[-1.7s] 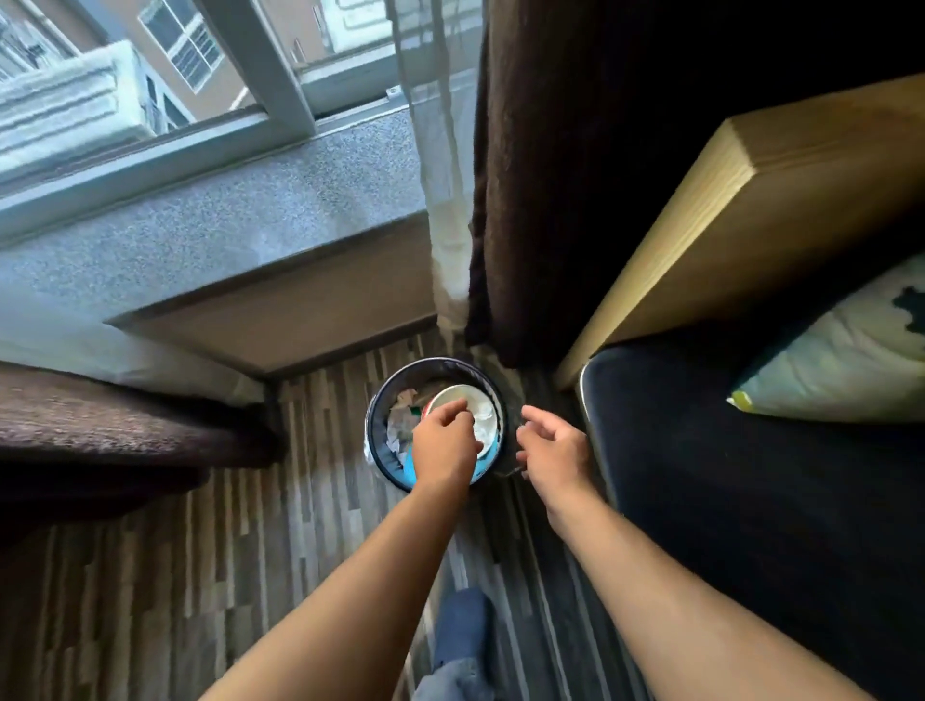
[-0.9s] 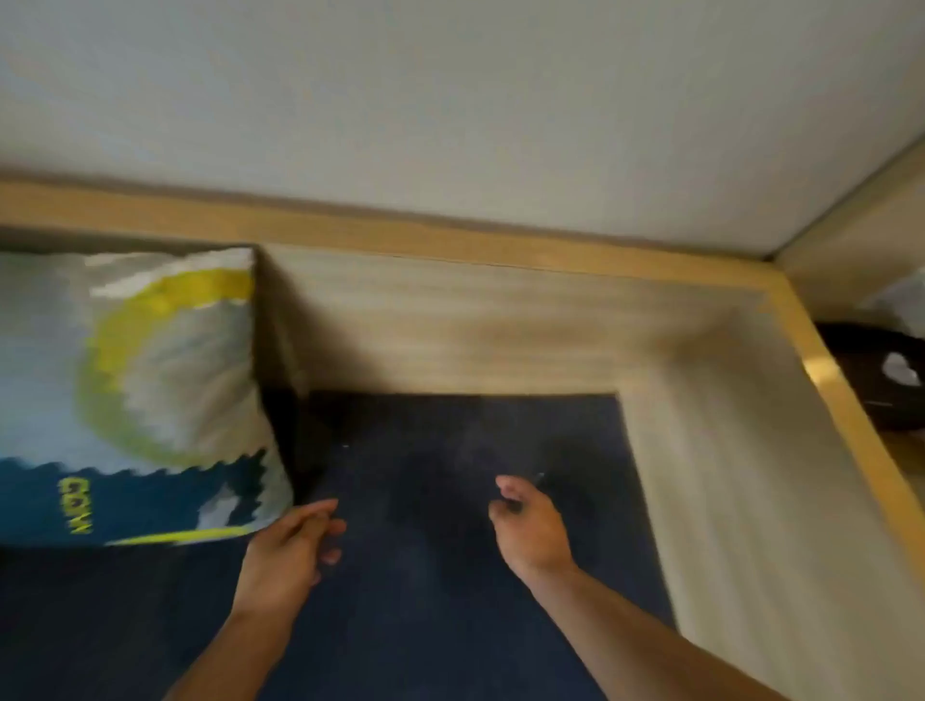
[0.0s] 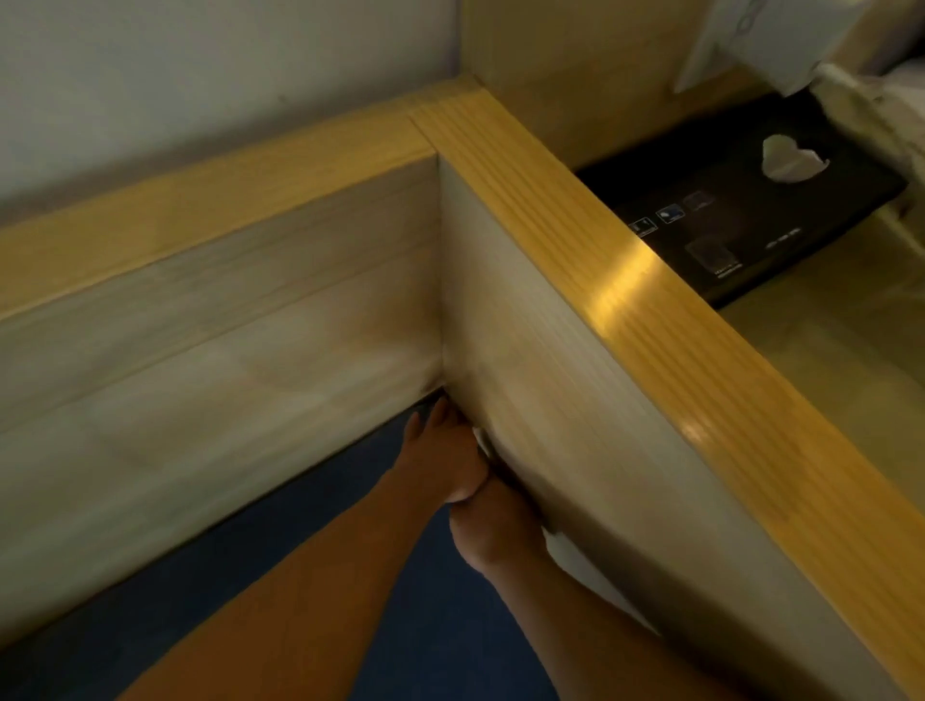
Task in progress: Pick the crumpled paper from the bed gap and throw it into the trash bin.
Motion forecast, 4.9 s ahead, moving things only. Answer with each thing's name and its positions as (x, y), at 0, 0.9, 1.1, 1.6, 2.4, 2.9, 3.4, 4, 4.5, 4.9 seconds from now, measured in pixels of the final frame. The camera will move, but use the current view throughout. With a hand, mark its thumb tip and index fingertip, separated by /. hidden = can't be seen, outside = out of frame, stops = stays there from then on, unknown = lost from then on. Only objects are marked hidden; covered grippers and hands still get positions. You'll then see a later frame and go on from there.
small crumpled white paper: hidden hidden (479, 454) (256, 508) hidden hidden hidden hidden hidden hidden
left hand: (486, 443)/(477, 410) (478, 451)/(470, 440) (476, 442)/(472, 434) (263, 490)/(258, 501) unknown
right hand: (452, 495)/(462, 482) (431, 479)/(437, 459) (437, 485)/(448, 461) (261, 523)/(234, 526) unknown

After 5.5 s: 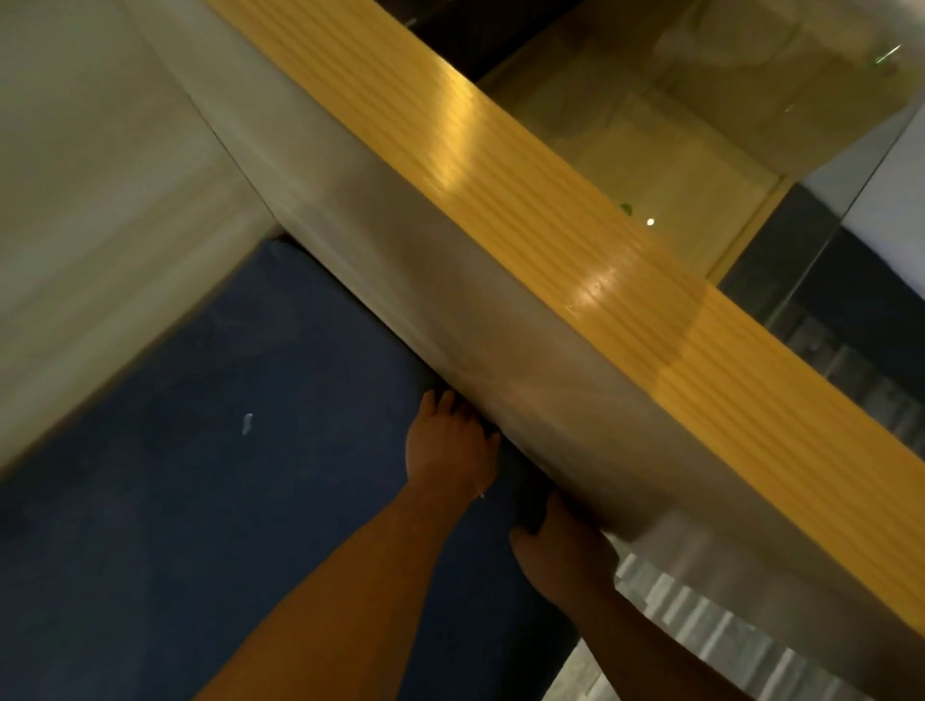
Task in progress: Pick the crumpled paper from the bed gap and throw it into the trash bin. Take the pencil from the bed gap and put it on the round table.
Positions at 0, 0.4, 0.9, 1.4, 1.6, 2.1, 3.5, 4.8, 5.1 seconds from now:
small crumpled white paper: hidden hidden hidden hidden (535, 464) (394, 509) hidden hidden hidden
left hand: (497, 426)/(475, 414) (498, 441)/(486, 468) (525, 460)/(513, 470) (535, 452)/(522, 477) (536, 450)/(526, 473) (389, 503)/(387, 513) unknown
right hand: (517, 516)/(539, 502) (513, 504)/(516, 500) (511, 499)/(505, 488) (520, 481)/(509, 479) (533, 472)/(521, 480) (394, 493)/(414, 489) outside (384, 502)/(385, 474) (460, 451)/(470, 435)

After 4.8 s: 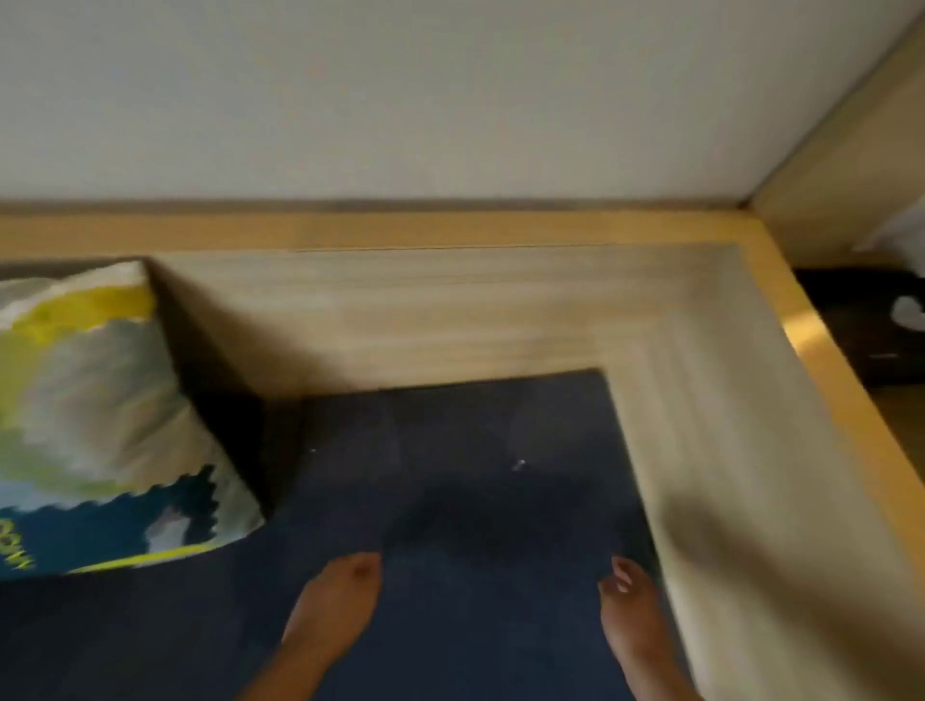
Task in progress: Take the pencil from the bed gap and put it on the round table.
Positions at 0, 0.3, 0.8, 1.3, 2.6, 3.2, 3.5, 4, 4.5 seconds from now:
red and tan pencil: hidden hidden hidden hidden (683, 515) outside hidden hidden hidden
left hand: (369, 579)/(385, 578) (560, 465)/(552, 445) (636, 474)/(617, 462) (632, 477)/(607, 475) (679, 484)/(672, 491) (620, 625)/(606, 601) unknown
right hand: (602, 587)/(603, 568) (654, 595)/(655, 589) (630, 580)/(628, 584) (622, 567)/(620, 575) (673, 578)/(671, 559) outside unknown

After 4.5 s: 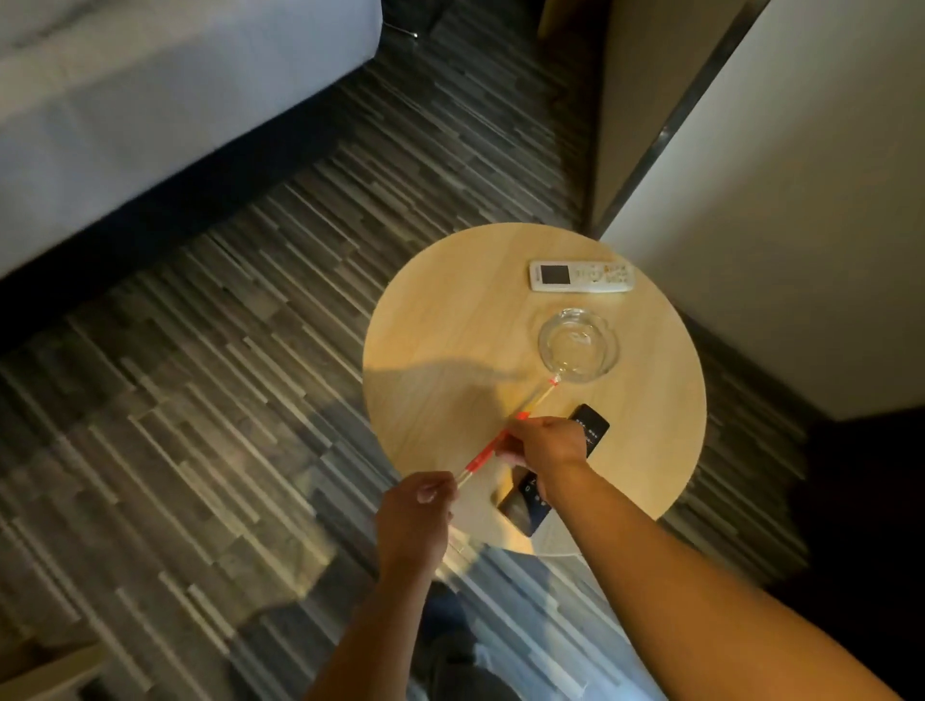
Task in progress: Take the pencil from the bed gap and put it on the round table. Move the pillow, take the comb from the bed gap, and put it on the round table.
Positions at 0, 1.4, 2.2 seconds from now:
right hand: (507, 428)/(509, 437) outside unknown

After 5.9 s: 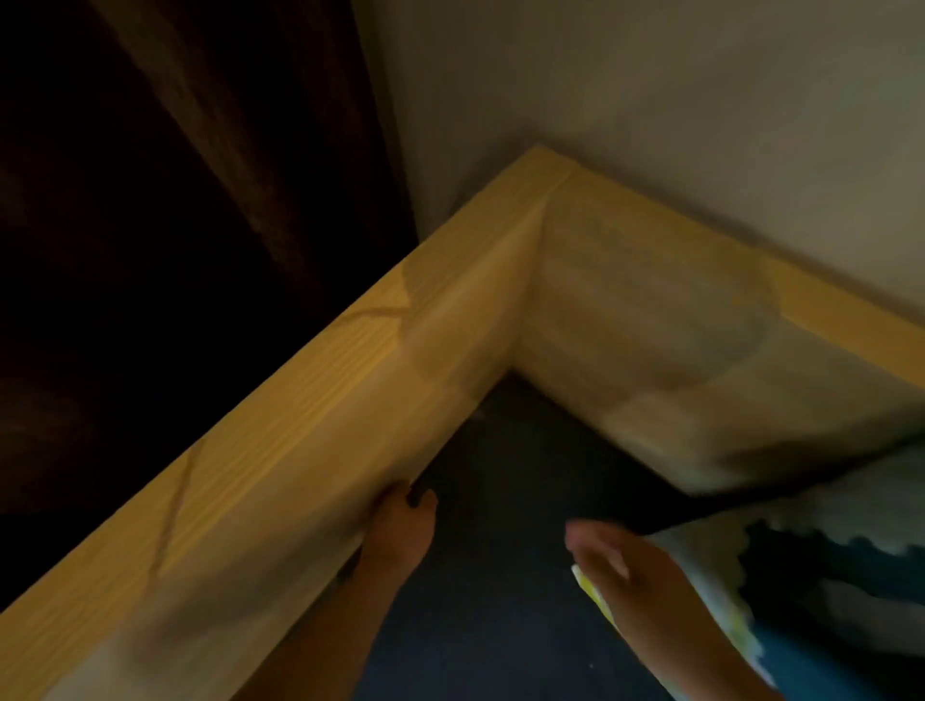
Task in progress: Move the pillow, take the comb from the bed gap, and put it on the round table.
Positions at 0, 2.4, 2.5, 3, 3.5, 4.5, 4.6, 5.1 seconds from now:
white comb: hidden (453, 432) (453, 432) (455, 429) (432, 447) hidden hidden hidden
left hand: (427, 497)/(416, 504) (451, 460)/(440, 464) (445, 458)/(444, 453) (421, 467)/(414, 459) (395, 483)/(400, 470) unknown
right hand: (565, 543)/(552, 525) (494, 389)/(496, 387) (495, 389)/(498, 391) (487, 410)/(485, 388) (435, 418)/(451, 386) unknown

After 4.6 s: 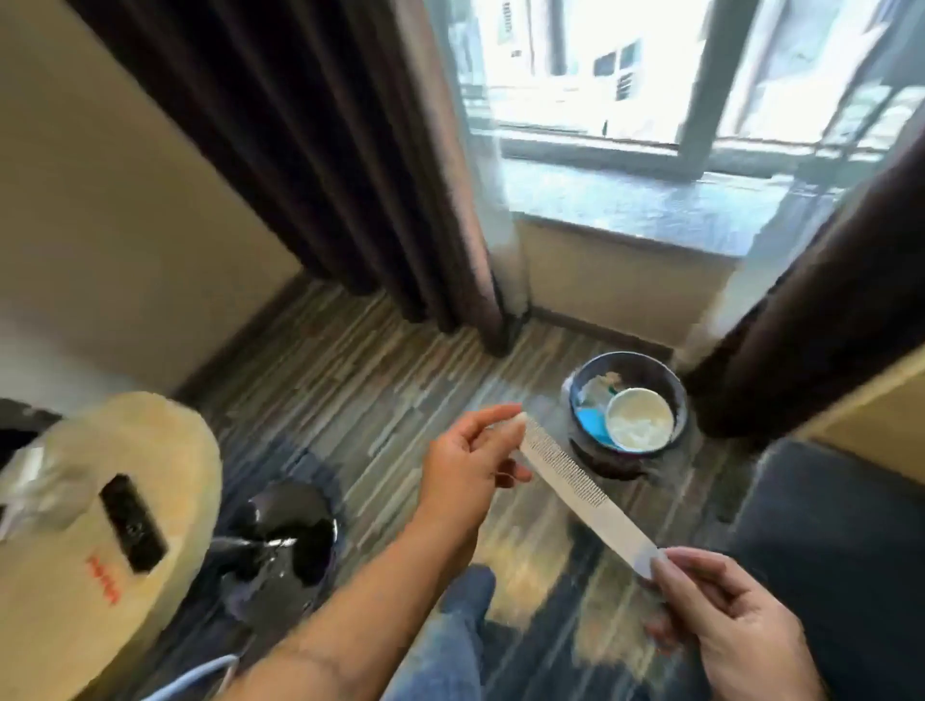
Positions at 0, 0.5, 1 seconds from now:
white comb: (587, 496) (85, 598) (47, 641)
left hand: (523, 427)/(528, 416) (10, 573)/(16, 554) (18, 614)/(22, 606)
right hand: (646, 574)/(651, 572) (138, 626)/(133, 633) (53, 674)/(51, 684)

